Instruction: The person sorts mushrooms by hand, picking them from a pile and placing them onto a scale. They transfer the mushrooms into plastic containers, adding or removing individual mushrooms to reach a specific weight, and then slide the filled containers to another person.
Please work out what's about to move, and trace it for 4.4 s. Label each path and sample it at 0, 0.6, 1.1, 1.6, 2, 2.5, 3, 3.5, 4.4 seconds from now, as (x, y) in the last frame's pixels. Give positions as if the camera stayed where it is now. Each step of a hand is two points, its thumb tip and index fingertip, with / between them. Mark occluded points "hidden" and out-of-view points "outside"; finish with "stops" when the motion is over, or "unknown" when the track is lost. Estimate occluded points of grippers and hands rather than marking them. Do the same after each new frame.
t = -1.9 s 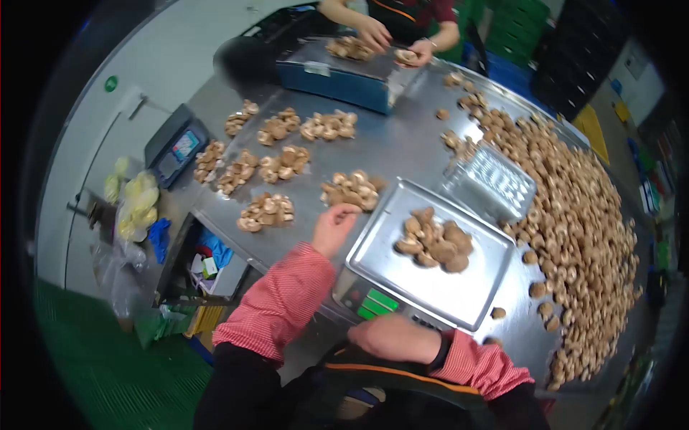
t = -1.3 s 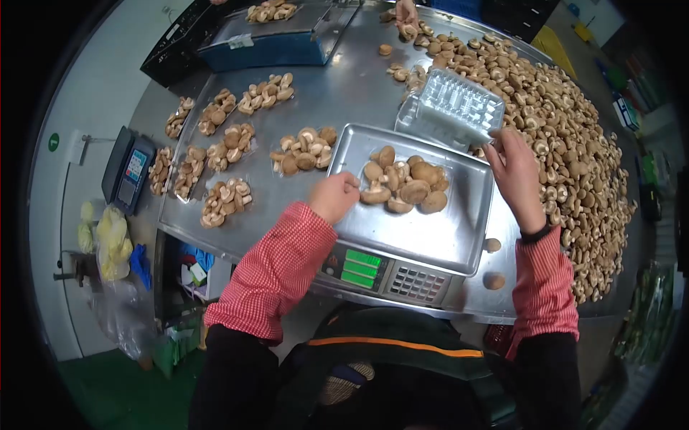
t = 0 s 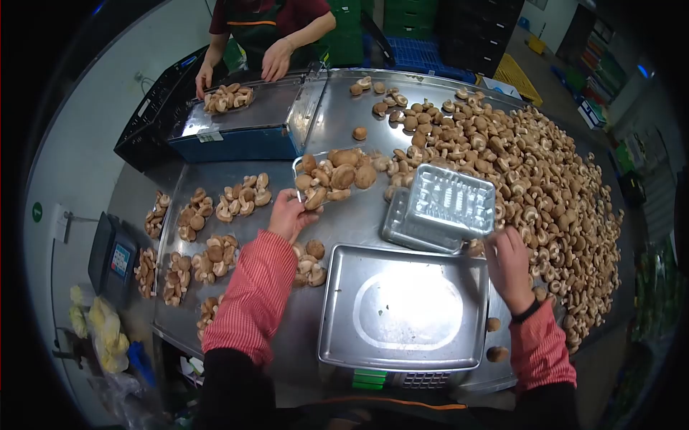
clear plastic mushroom tray: hidden hidden (457, 356) (513, 371) (531, 369) (560, 318) (551, 285) (546, 310) (463, 301)
left hand: (304, 200)/(301, 192) (319, 183)/(315, 179) (449, 333)/(450, 326) (509, 357)/(508, 353) (544, 357)/(543, 349) (525, 285)/(534, 238) (550, 298)/(545, 258) (548, 308)/(545, 280) (463, 272)/(462, 260)
right hand: (491, 245)/(495, 242) (479, 324)/(486, 321) (533, 337)/(538, 333) (554, 363)/(565, 355) (548, 372)/(545, 361) (565, 317)/(566, 313) (564, 278)/(554, 279) (559, 309)/(548, 301) (521, 314)/(523, 315)

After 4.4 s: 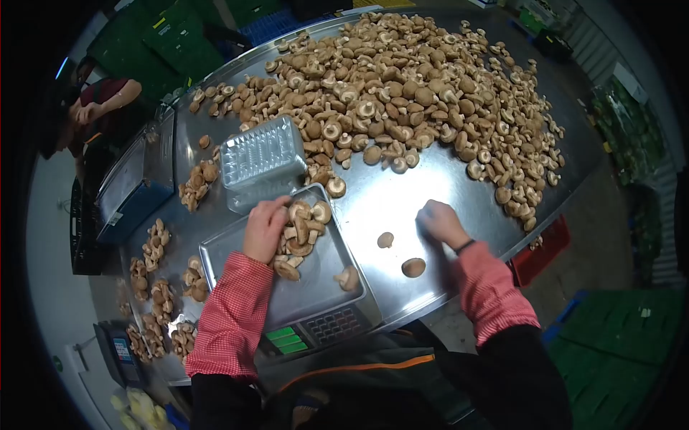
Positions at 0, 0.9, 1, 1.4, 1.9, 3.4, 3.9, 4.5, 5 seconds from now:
clear plastic mushroom tray: (300, 236) (293, 241) (293, 241) (293, 235) (287, 245) (246, 247) (136, 190) (130, 180) (130, 180)
clear plastic mushroom tray: hidden hidden hidden hidden hidden (240, 159) (243, 158) (226, 168) (398, 261)
brown mushroom: (413, 267) (408, 255) (400, 241) (357, 251) (296, 264) (241, 269) hidden hidden hidden
left hand: (282, 211)/(285, 200) (218, 275)/(227, 266) (224, 274)/(227, 262) (278, 235)/(271, 213) (211, 288)/(219, 278) (234, 284)/(226, 270) (137, 216)/(132, 217) (178, 214)/(195, 207) (368, 243)/(371, 226)
right hand: (422, 214)/(426, 214) (414, 257)/(416, 249) (404, 245)/(405, 236) (304, 270)/(293, 259) (352, 308)/(339, 296) (263, 174)/(263, 166) (265, 181)/(267, 177) (253, 191)/(251, 189) (398, 245)/(395, 229)

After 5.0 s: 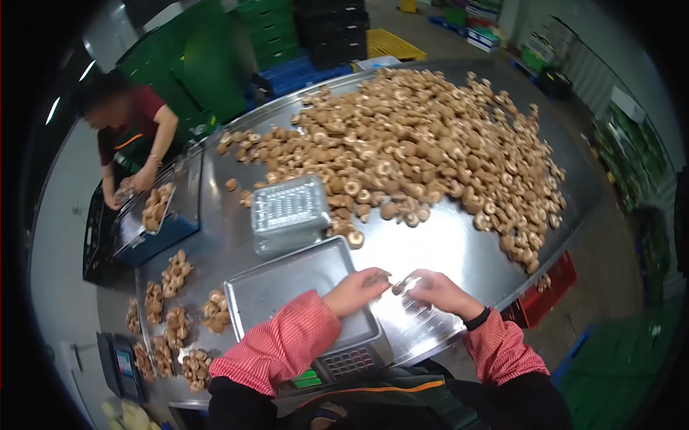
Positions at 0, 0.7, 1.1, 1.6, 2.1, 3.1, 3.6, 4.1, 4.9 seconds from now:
clear plastic mushroom tray: (411, 304) (443, 211) (429, 218) (421, 253) (318, 280) (305, 287) stops
small brown mushroom: (398, 288) (398, 288) (398, 288) (398, 288) (398, 288) (357, 308) hidden hidden hidden
left hand: (385, 289)/(387, 274) (402, 226)/(380, 183) (433, 235)/(409, 197) (402, 221)/(387, 213) (303, 254)/(307, 246) (264, 286)/(268, 272) (280, 274)/(293, 263) (259, 297)/(268, 287) (334, 316)/(338, 310)
right hand: (412, 290)/(409, 277) (445, 200)/(444, 200) (440, 203)/(434, 204) (451, 232)/(440, 232) (348, 292)/(354, 290) (350, 314)/(357, 302) (303, 330)/(288, 325) (318, 307)/(315, 296) (456, 325)/(462, 317)

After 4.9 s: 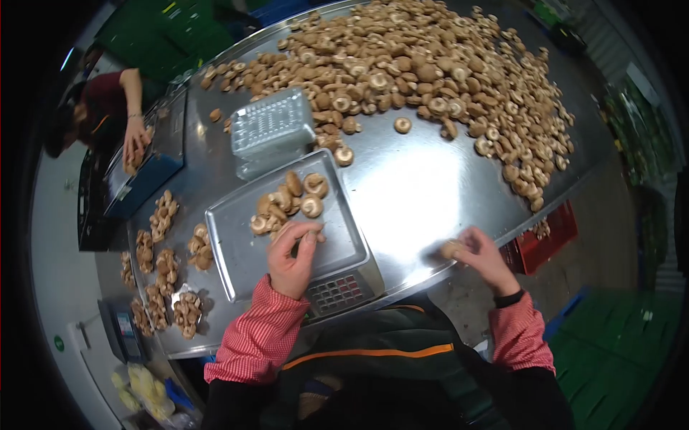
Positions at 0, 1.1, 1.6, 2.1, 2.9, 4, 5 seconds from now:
clear plastic mushroom tray: (291, 203) (291, 203) (291, 203) (292, 210) (289, 213) (286, 210) (157, 152)
pale-bottomed mushroom: (317, 234) hidden (224, 337) (224, 337) (224, 337) (224, 337) hidden
large brown mushroom: hidden hidden hidden (304, 222) (299, 220) (295, 224) (150, 154)
brown mushroom: hidden hidden hidden (321, 157) (353, 147) hidden (414, 222)
left hand: (311, 234)/(317, 227) (233, 324)/(221, 318) (225, 297)/(219, 286) (294, 247)/(255, 201) (236, 270)/(233, 260) (274, 256)/(263, 246) (148, 185)/(143, 181)
right hand: (453, 254)/(460, 246) (322, 239)/(324, 240) (345, 168)/(339, 151) (303, 226)/(292, 208) (354, 156)/(359, 141) (319, 177)/(319, 175) (271, 146)/(273, 141)

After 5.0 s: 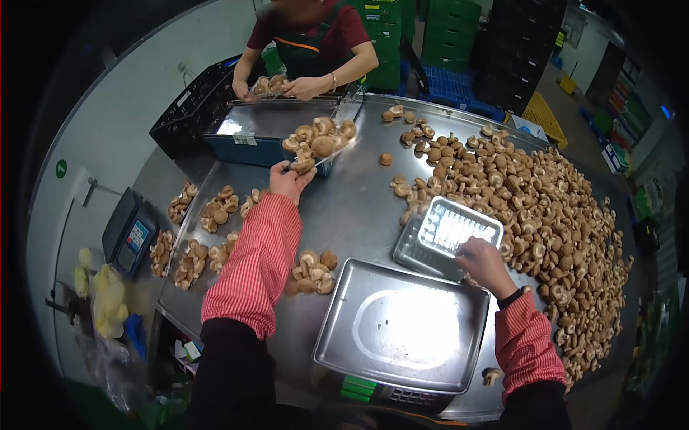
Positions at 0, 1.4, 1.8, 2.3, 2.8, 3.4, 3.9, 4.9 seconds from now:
clear plastic mushroom tray: (319, 144) (271, 112) stops
clear plastic mushroom tray: (461, 231) (553, 349) (539, 300) (528, 308) (525, 333) (455, 321) (445, 323) (443, 323)
left hand: (298, 173)/(290, 161) (518, 241)/(493, 243) (529, 245)/(507, 237) (534, 330)/(546, 297) (528, 358)/(540, 325) (470, 308)/(464, 292) (446, 333)/(453, 299) (440, 354)/(449, 309)
right hand: (459, 260)/(462, 257) (558, 347)/(560, 344) (545, 294)/(543, 290) (544, 309)/(538, 301) (547, 340)/(541, 331) (488, 336)/(473, 332) (442, 359)/(455, 353) (477, 325)/(479, 313)

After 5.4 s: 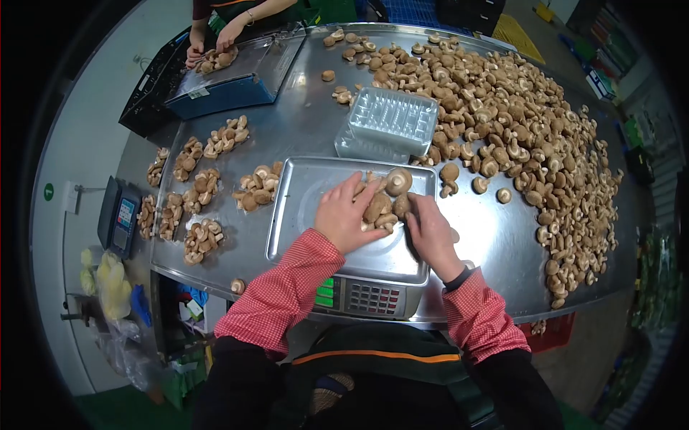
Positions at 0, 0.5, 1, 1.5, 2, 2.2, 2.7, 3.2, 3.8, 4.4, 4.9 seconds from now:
clear plastic mushroom tray: (382, 201) (371, 203) (354, 207) (293, 130) (250, 69) (242, 62) stops
clear plastic mushroom tray: (393, 116) (393, 116) (396, 116) (395, 119) (396, 120) (394, 120) (391, 180) (528, 262) (495, 179) (499, 234) (485, 254)
large brown mushroom: (404, 204) (404, 205) (380, 218) (320, 125) hidden hidden hidden hidden hidden hidden hidden
left hand: (379, 234)/(376, 178) (335, 244)/(321, 238) (312, 228)/(310, 210) (266, 161)/(261, 148) (237, 90)/(230, 92) (228, 83)/(235, 86) (360, 154)/(366, 147) (438, 188)/(469, 154) (469, 185)/(484, 144) (495, 229)/(506, 187) (506, 214)/(507, 226)
right hand: (410, 216)/(412, 196) (416, 151)/(421, 143) (407, 144)/(410, 141) (405, 143)/(409, 143) (407, 143)/(410, 143) (406, 144)/(408, 143) (395, 220)/(406, 203) (543, 251)/(546, 247) (512, 175)/(512, 172) (528, 237)/(519, 231) (523, 249)/(511, 247)

